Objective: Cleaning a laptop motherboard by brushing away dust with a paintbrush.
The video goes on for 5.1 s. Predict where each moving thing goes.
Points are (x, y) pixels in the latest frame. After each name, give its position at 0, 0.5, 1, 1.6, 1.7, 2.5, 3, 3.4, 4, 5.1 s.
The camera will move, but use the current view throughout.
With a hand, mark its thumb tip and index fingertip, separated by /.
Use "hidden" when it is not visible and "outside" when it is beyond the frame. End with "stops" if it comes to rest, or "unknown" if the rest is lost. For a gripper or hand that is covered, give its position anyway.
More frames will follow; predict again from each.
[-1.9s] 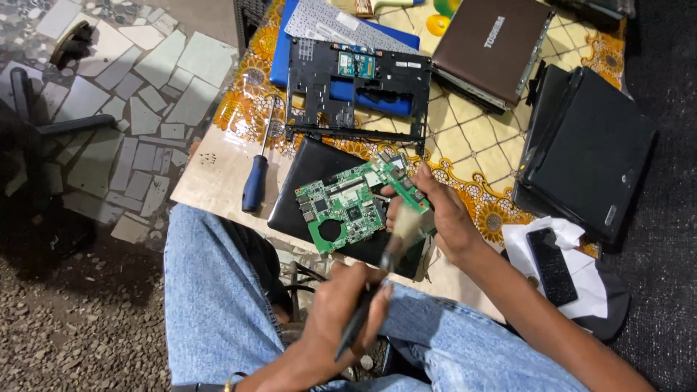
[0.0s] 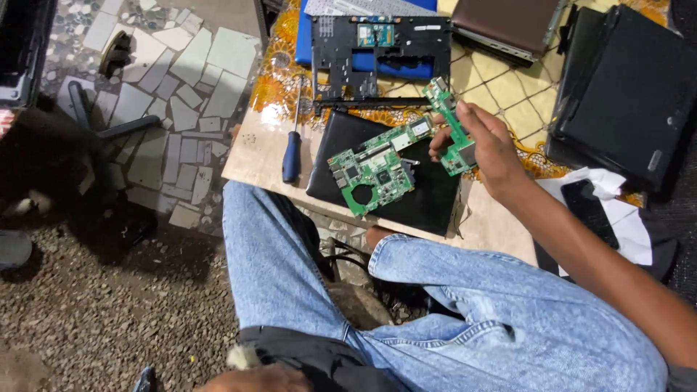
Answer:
paintbrush with dark handle: hidden hidden hidden (265, 347) (265, 351) (231, 345) (351, 203) (405, 213) (366, 187) (355, 196)
small narrow green circuit board: (452, 127) (452, 124) (449, 126) (449, 113) (448, 117) (446, 126) (419, 139) (414, 135) (418, 162) (420, 170)
right hand: (459, 102)/(437, 118) (459, 100)/(438, 115) (458, 102)/(433, 117) (455, 95)/(430, 111) (458, 93)/(433, 109) (455, 99)/(428, 115) (437, 114)/(402, 127) (436, 111)/(394, 135) (437, 119)/(403, 144) (429, 123)/(404, 146)

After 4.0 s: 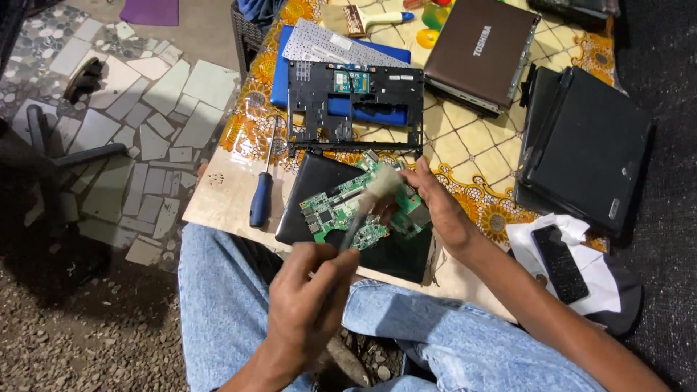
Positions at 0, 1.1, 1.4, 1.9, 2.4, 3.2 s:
paintbrush with dark handle: (354, 229) (342, 235) (396, 284) (385, 278) (238, 173) (239, 182)
small narrow green circuit board: (405, 203) (407, 209) (398, 204) (406, 196) (423, 182) (434, 197)
left hand: (357, 275)/(360, 260) (336, 275)/(352, 266) (365, 325)/(392, 312) (373, 306)/(382, 300) (242, 222)/(248, 195) (342, 254)/(324, 186)
right hand: (426, 164)/(391, 182) (417, 167)/(391, 182) (413, 167)/(374, 207) (409, 172)/(382, 187) (429, 174)/(412, 176) (421, 206)/(437, 190)

